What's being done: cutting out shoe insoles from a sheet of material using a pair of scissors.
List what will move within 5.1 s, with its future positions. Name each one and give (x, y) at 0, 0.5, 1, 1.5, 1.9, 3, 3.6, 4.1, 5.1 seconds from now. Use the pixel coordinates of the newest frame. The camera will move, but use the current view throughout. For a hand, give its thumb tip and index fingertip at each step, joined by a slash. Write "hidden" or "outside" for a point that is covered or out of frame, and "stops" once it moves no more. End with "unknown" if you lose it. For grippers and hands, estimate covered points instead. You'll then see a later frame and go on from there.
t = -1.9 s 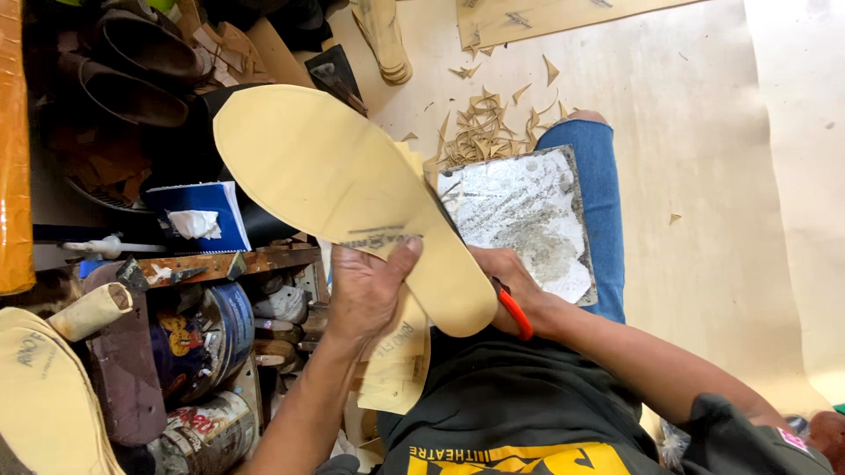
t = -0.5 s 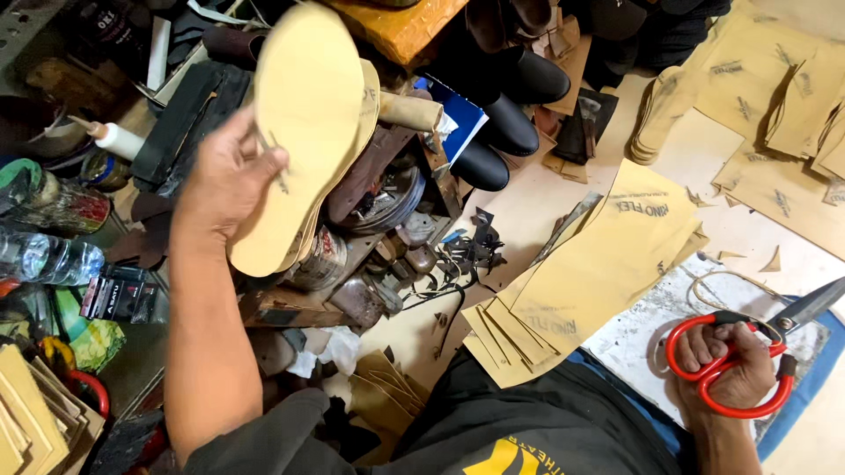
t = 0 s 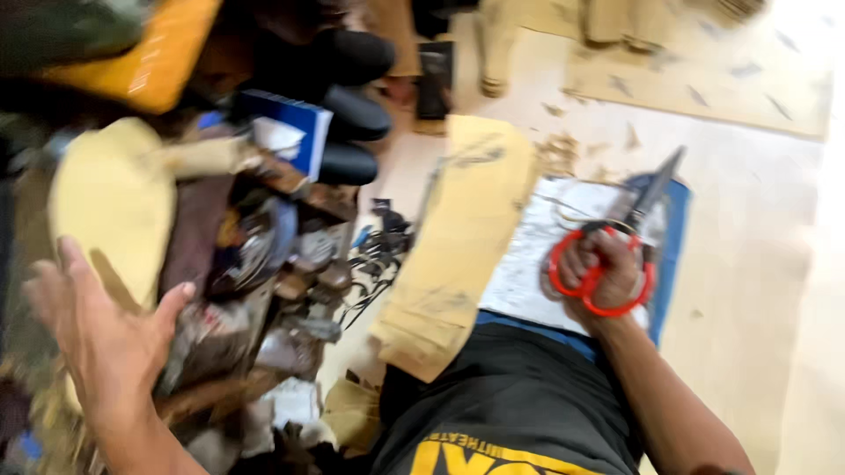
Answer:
red-handled scissors: (623, 235) (642, 240) (636, 236) (617, 235) (589, 238) (538, 245) (551, 246) (612, 257) (545, 229)
tan insole with Rino Flex print: (456, 231) (456, 231) (456, 231) (437, 232) (441, 189) (465, 237) (478, 247) (501, 268) (424, 146)
left hand: (188, 288)/(59, 240) (555, 214)/(577, 213) (512, 200)/(470, 140) (471, 213)/(438, 170) (404, 169)/(444, 130) (480, 185)/(488, 143) (509, 185)/(514, 180) (521, 169)/(522, 150) (516, 178)/(496, 136)
right hand: (600, 233)/(596, 266) (604, 240)/(587, 247) (593, 239)/(585, 255) (575, 233)/(575, 263) (524, 258)/(534, 235) (522, 280)/(521, 263) (549, 274)/(551, 269) (613, 275)/(619, 285) (522, 244)/(528, 235)

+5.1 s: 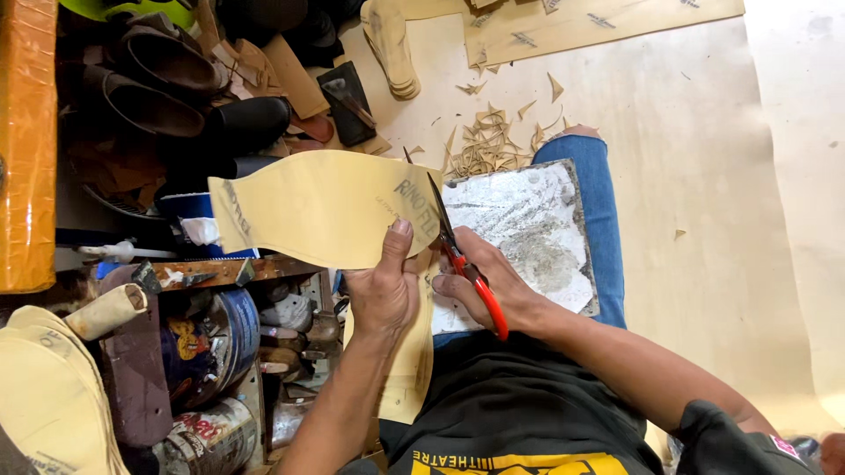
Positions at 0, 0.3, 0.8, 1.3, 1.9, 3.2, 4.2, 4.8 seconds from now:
red-handled scissors: (456, 255) (463, 260) (476, 260) (508, 244) (479, 279) (494, 264) (459, 242) (485, 259)
tan insole with Rino Flex print: (323, 208) (355, 212) (367, 217) (403, 231) (379, 256) (403, 300) (329, 204) (347, 193)
left hand: (401, 223)/(370, 188) (403, 234)/(364, 194) (415, 252)/(391, 205) (397, 233)/(388, 185) (350, 204)/(335, 173) (405, 232)/(409, 245) (407, 211)/(362, 173) (402, 236)/(381, 186)
right hand: (435, 280)/(444, 264) (454, 291)/(461, 292) (468, 279)/(477, 289) (466, 278)/(481, 281) (451, 320)/(462, 330) (493, 284)/(501, 296) (442, 273)/(440, 248) (482, 286)/(488, 295)

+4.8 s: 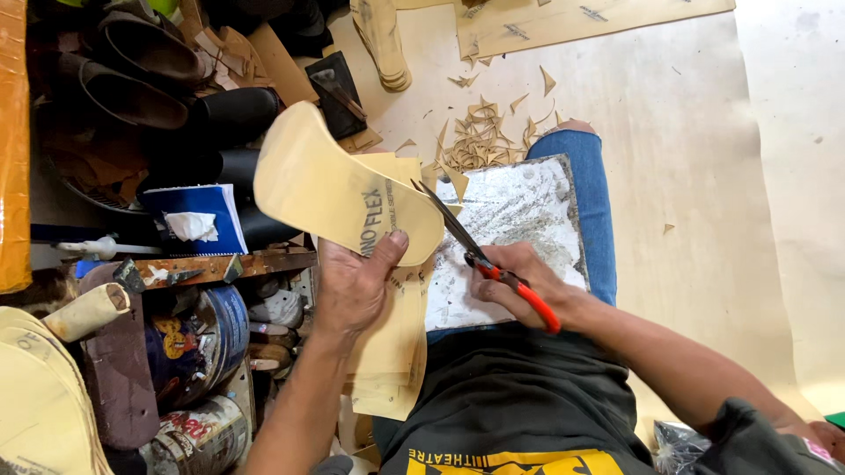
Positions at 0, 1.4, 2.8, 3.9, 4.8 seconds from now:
red-handled scissors: (478, 257) (465, 284) (475, 291) (469, 280) (453, 257)
tan insole with Rino Flex print: (337, 191) (378, 249) (392, 268) (416, 272) (411, 273)
left hand: (394, 235)/(372, 183) (388, 254)/(372, 211) (402, 276)/(388, 232) (414, 268)/(392, 221) (385, 232)/(383, 208)
right hand: (474, 285)/(480, 294) (448, 315)/(434, 283) (462, 303)/(474, 303) (460, 290)/(466, 293) (450, 275)/(463, 287)

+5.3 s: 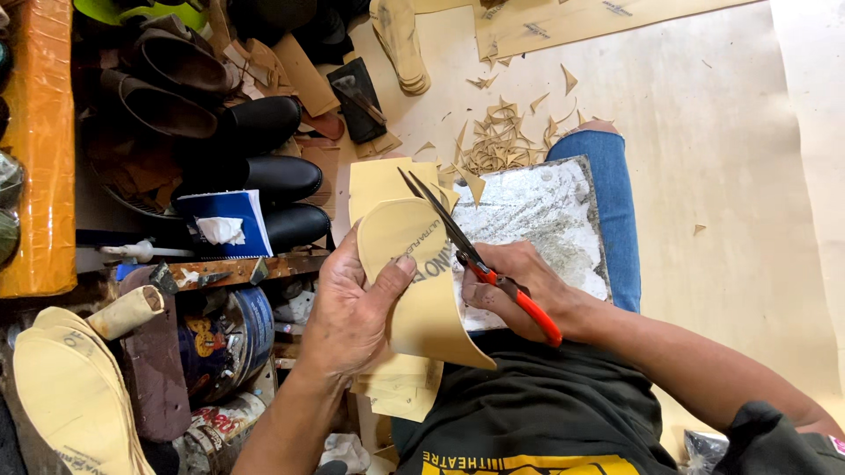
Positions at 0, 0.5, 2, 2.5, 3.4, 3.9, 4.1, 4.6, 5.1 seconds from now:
red-handled scissors: (474, 261) (471, 273) (474, 259) (467, 237) (478, 251) (478, 261) (481, 270) (488, 278) (484, 278)
tan insole with Rino Flex print: (420, 284) (402, 310) (377, 200) (384, 211) (378, 215) (377, 218) (374, 215) (375, 213) (366, 186)
left hand: (409, 253)/(407, 230) (402, 280)/(419, 261) (413, 207)/(363, 175) (423, 226)/(372, 195) (422, 253)/(390, 204) (419, 262)/(404, 210) (418, 268)/(404, 220) (416, 273)/(407, 229) (421, 258)/(400, 211)
right hand: (465, 282)/(476, 294) (466, 303)/(470, 299) (463, 280)/(473, 293) (456, 260)/(463, 271) (471, 278)/(472, 280) (473, 290)/(478, 291) (477, 301)/(484, 302) (483, 303)/(498, 308) (465, 296)/(485, 293)

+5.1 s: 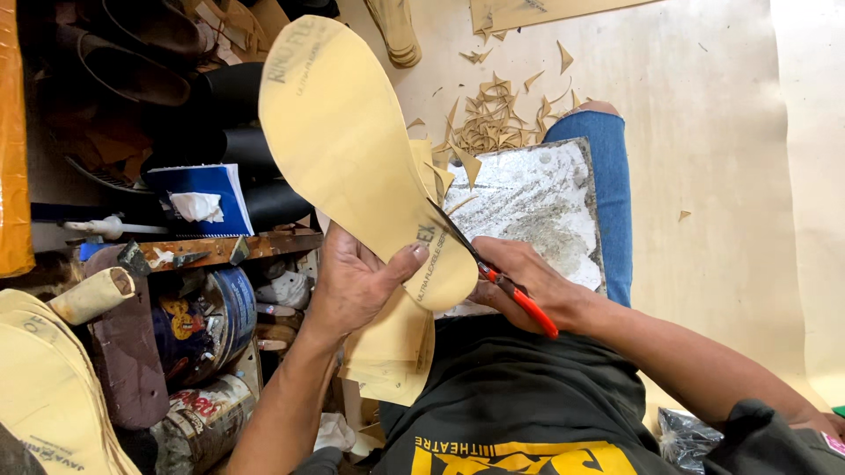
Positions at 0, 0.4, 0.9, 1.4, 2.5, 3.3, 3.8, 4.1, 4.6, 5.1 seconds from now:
red-handled scissors: (482, 265) (485, 272) (495, 273) (482, 230) (551, 183) (597, 192) (600, 184) (597, 182) (537, 186) (502, 177)
tan insole with Rino Flex print: (359, 165) (357, 170) (365, 180) (390, 195) outside (33, 419) stops
tan insole blank with Java print: (392, 323) (392, 323) (392, 323) (392, 323) (392, 323) (392, 323) (392, 323) (392, 323) (392, 323) (341, 319)
thin tan offcut strip: (459, 205) (459, 205) (459, 205) (459, 205) (459, 205) (459, 205) (498, 149) (483, 166) (483, 166) hidden
left hand: (418, 243)/(396, 193) (420, 248)/(397, 193) (422, 238)/(398, 190) (426, 236)/(408, 195) outside (451, 268)/(459, 224) (485, 131)/(493, 134) (445, 107)/(446, 57) (396, 189)/(309, 132) (337, 202)/(340, 172)
right hand: (462, 283)/(482, 280) (466, 286)/(491, 294) (467, 266)/(463, 283) (475, 227)/(465, 232) (518, 199)/(527, 224) (555, 196)/(542, 212) (556, 192)/(547, 207) (555, 191)/(549, 214) (487, 204)/(490, 230) (469, 198)/(469, 209)

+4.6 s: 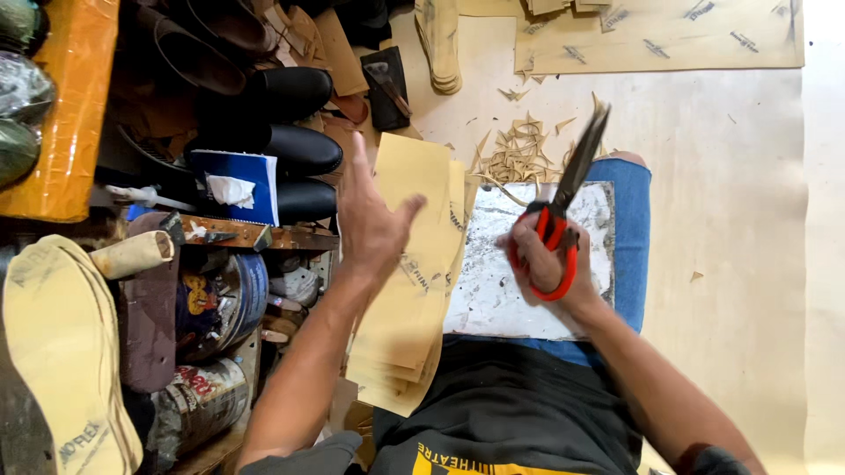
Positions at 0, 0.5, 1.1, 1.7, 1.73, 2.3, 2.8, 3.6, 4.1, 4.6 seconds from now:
red-handled scissors: (557, 215) (525, 202) (486, 274) (521, 281) (521, 280) (522, 257) (485, 244) (525, 254) (512, 290) (488, 252)
tan insole blank with Java print: (412, 264) (382, 285) (414, 283) (428, 288) (426, 288) (326, 93) (373, 192) (404, 185) (415, 252) (447, 281)
left hand: (424, 198)/(355, 133) (374, 197)/(380, 172) (416, 226)/(416, 218) (445, 243)/(449, 228) (445, 244)/(450, 226) (427, 222)/(396, 164) (441, 207)/(426, 185) (454, 243)/(437, 188) (387, 184)/(388, 177) (446, 229)/(442, 205)
right hand: (508, 225)/(507, 249) (492, 217)/(490, 228) (477, 309)/(479, 297) (519, 298)/(522, 310) (519, 296)/(525, 309) (496, 282)/(492, 282) (465, 263)/(464, 249) (515, 270)/(521, 289) (493, 304)/(492, 312) (476, 264)/(473, 262)

